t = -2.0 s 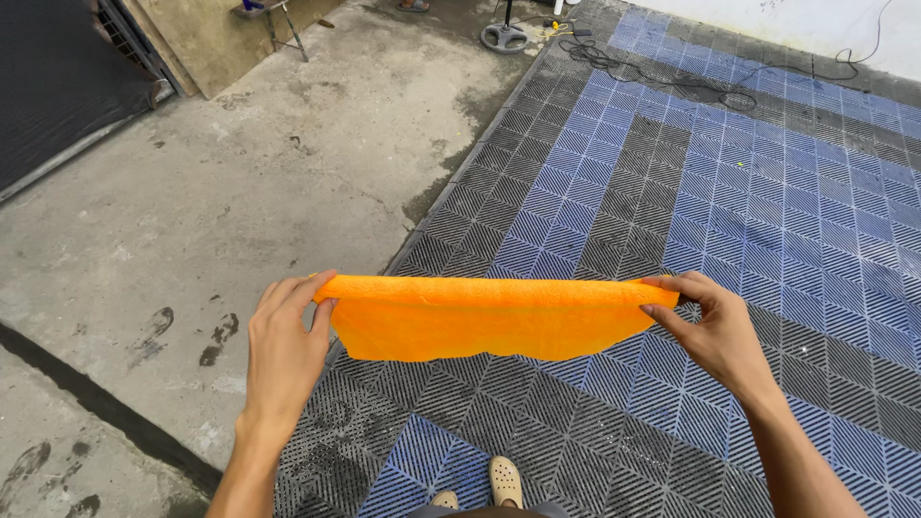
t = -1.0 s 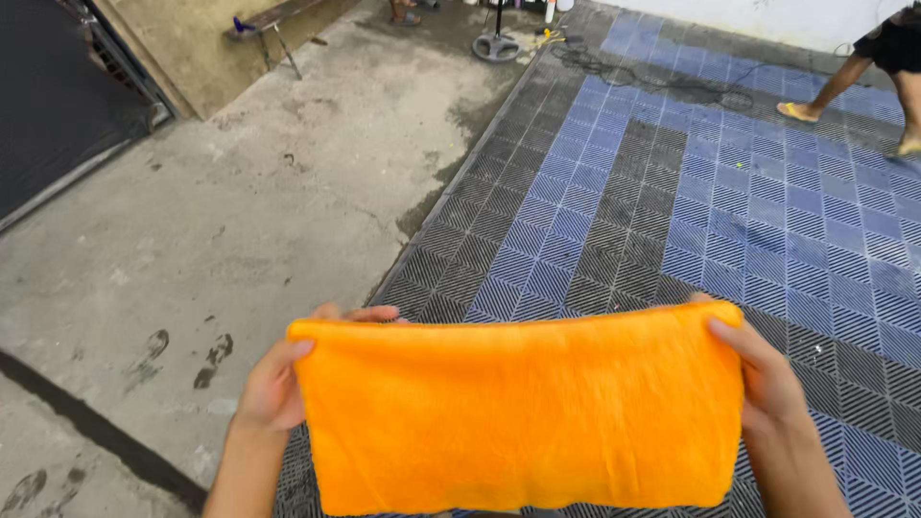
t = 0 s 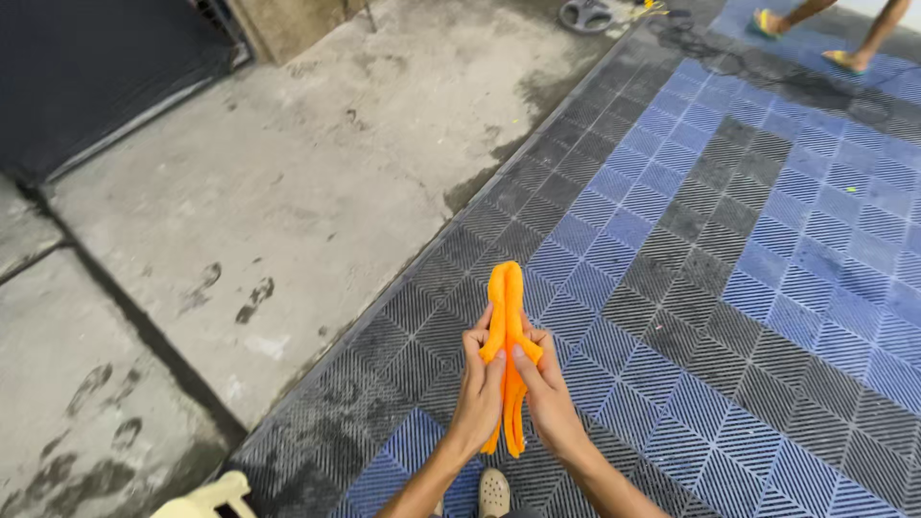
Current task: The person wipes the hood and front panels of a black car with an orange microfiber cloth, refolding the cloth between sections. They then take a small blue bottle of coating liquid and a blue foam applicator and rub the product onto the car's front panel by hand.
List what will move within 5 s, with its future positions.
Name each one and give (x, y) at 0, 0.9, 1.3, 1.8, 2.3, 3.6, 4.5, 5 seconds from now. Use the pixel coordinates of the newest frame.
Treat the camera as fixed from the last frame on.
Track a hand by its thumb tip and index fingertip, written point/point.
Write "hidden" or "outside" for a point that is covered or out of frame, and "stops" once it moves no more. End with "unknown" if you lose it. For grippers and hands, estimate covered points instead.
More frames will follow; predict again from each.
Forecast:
orange microfiber cloth: (508, 353) outside outside hidden hidden hidden hidden hidden
left hand: (498, 349)/(500, 341) outside outside unknown
right hand: (517, 348)/(514, 338) outside outside outside unknown

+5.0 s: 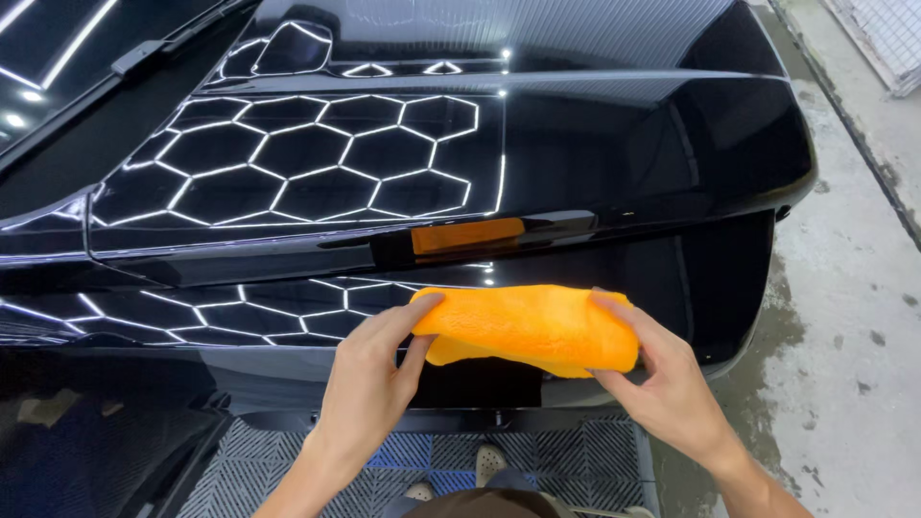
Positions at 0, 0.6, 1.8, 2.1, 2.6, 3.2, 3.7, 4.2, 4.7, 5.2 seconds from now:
orange microfiber cloth: (525, 328) (617, 323) (315, 38) (308, 117) (192, 134) (231, 121) (204, 65) (714, 49) (205, 78) (748, 116)
left hand: (434, 337)/(437, 289) (497, 234)/(502, 197) (242, 169)/(247, 154) (226, 156)/(238, 149) (232, 183)/(244, 183) (205, 168)/(219, 169) (228, 160)/(237, 169) (277, 131)/(287, 142) (236, 159)/(245, 162) (245, 121)/(256, 123)
right hand: (596, 372)/(599, 303) (738, 316)/(698, 289) (231, 42)/outside (310, 164)/(235, 98) (192, 206)/(107, 142) (254, 207)/(161, 141) (130, 66)/(124, 5) (658, 35)/(665, 22) (143, 120)/(119, 43) (726, 113)/(730, 83)

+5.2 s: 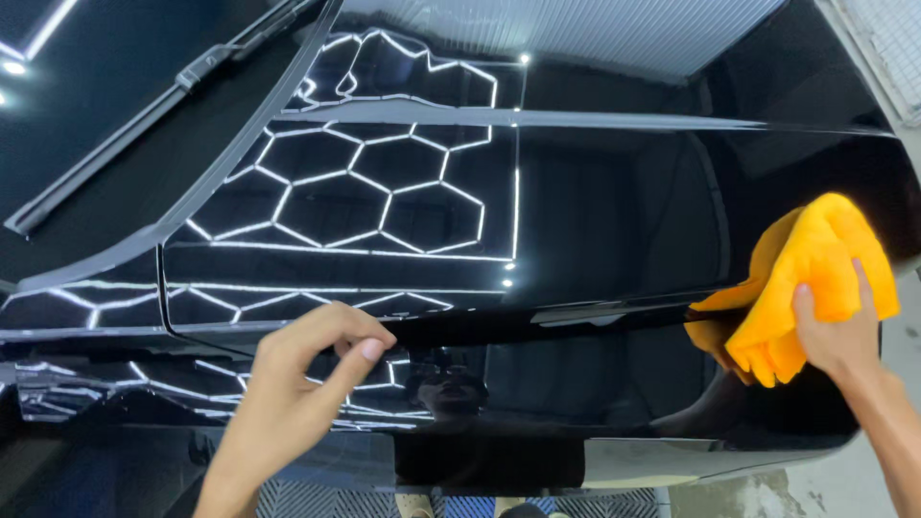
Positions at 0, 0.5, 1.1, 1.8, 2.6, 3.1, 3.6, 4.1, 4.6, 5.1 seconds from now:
orange microfiber cloth: (815, 288) (421, 306) (496, 318) (496, 316) (845, 287) (476, 299) (574, 173) (393, 135) (550, 105) (424, 82)
left hand: (379, 345)/(385, 339) (244, 396)/(253, 388) (123, 455)/(151, 440) (112, 472)/(143, 456) (472, 364)/(474, 359) (389, 409)/(393, 399) (259, 412)/(273, 402) (316, 278)/(323, 277) outside outside
right hand: (793, 280)/(798, 248) (387, 371)/(344, 310) (490, 392)/(412, 351) (504, 383)/(420, 345) (789, 323)/(787, 269) (437, 366)/(400, 283) (525, 169)/(526, 137) (325, 135)/(325, 90) (492, 109)/(486, 73) (380, 99)/(349, 63)

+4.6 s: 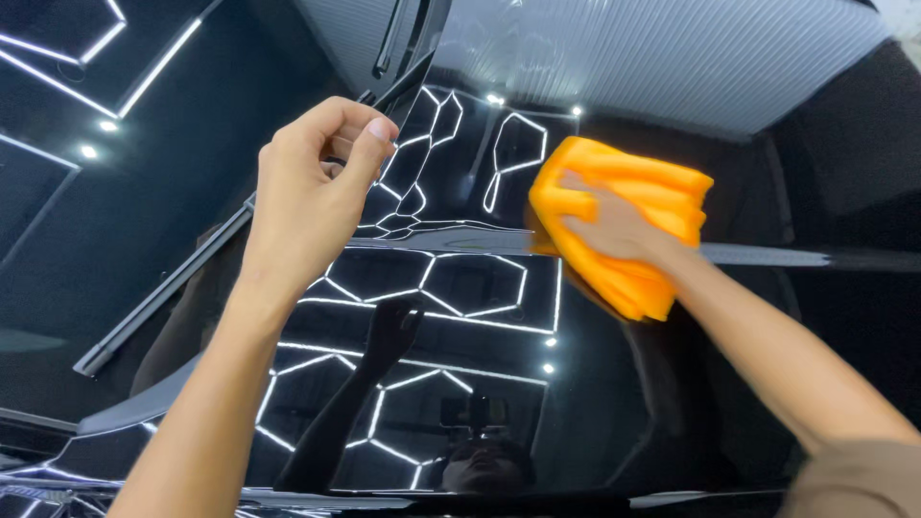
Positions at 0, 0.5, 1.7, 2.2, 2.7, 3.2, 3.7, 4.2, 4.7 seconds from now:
orange microfiber cloth: (625, 222) (492, 201) (791, 178) (531, 211) (680, 243) (420, 218) (634, 233) (724, 206) (500, 107)
left hand: (384, 129)/(392, 137) (338, 91)/(347, 103) (413, 65)/(415, 76) (462, 82)/(462, 90) (364, 62)/(372, 73) (418, 45)/(417, 63) (360, 62)/(367, 75) (438, 82)/(428, 90) (438, 88)/(427, 96)
right hand: (561, 221)/(556, 180) (445, 217)/(416, 179) (742, 134)/(766, 125) (507, 242)/(484, 207) (651, 239)/(639, 207) (385, 256)/(347, 224) (595, 240)/(577, 220) (682, 215)/(669, 183) (442, 112)/(454, 68)

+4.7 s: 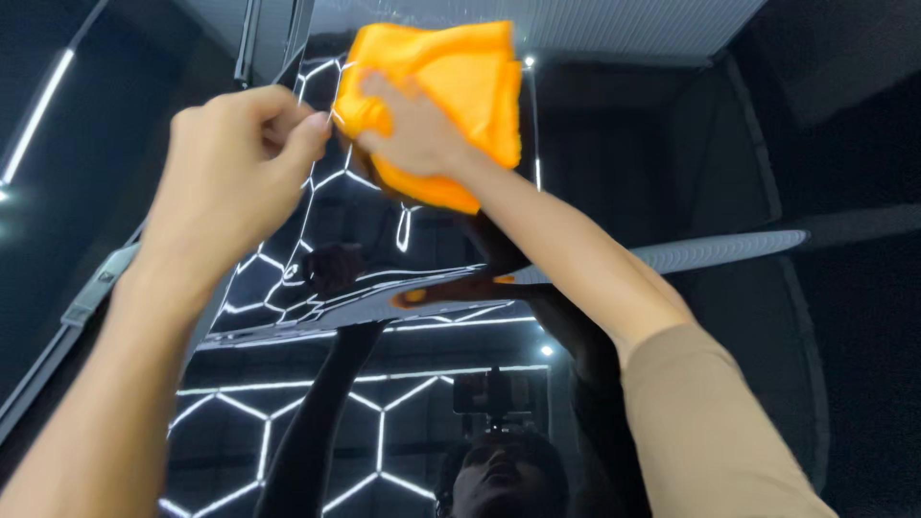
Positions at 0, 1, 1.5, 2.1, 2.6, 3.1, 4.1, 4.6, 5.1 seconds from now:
orange microfiber cloth: (432, 112) (318, 265) (395, 402) outside outside hidden outside outside outside
left hand: (319, 129)/(310, 140) outside/(3, 171) unknown
right hand: (355, 135)/(358, 70) (281, 356)/(228, 304) (281, 512)/(247, 398) outside outside unknown

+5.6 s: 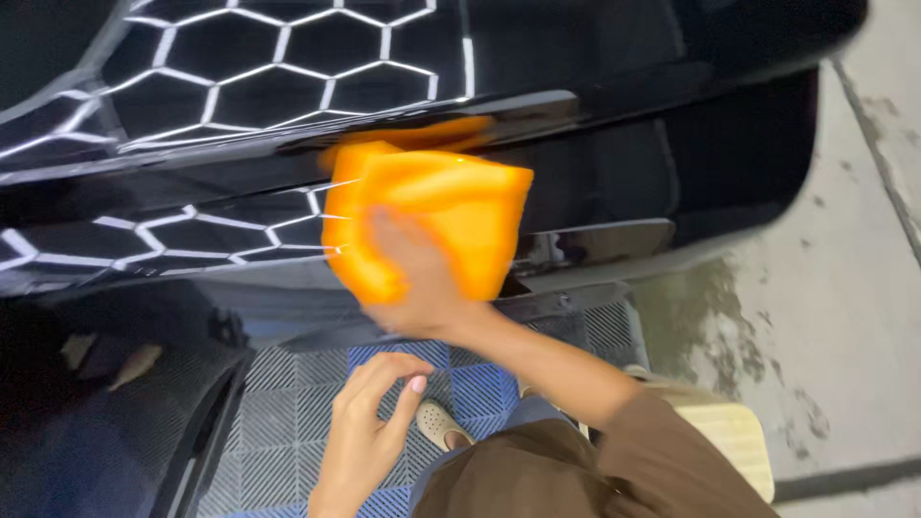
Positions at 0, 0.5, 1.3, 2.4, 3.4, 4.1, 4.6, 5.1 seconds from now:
orange microfiber cloth: (423, 227) (753, 165) (507, 212) (436, 316) (781, 214) outside outside outside
left hand: (417, 382)/(419, 373) (571, 293)/(572, 289) (502, 352)/(500, 348) (329, 469)/(335, 463) (405, 343)/(405, 339) (467, 296)/(468, 295) (370, 358)/(377, 353) (337, 365)/(347, 363)
right hand: (376, 298)/(377, 233) (704, 175)/(734, 135) (483, 286)/(454, 232) (430, 351)/(371, 323) (733, 201)/(742, 169) outside unknown

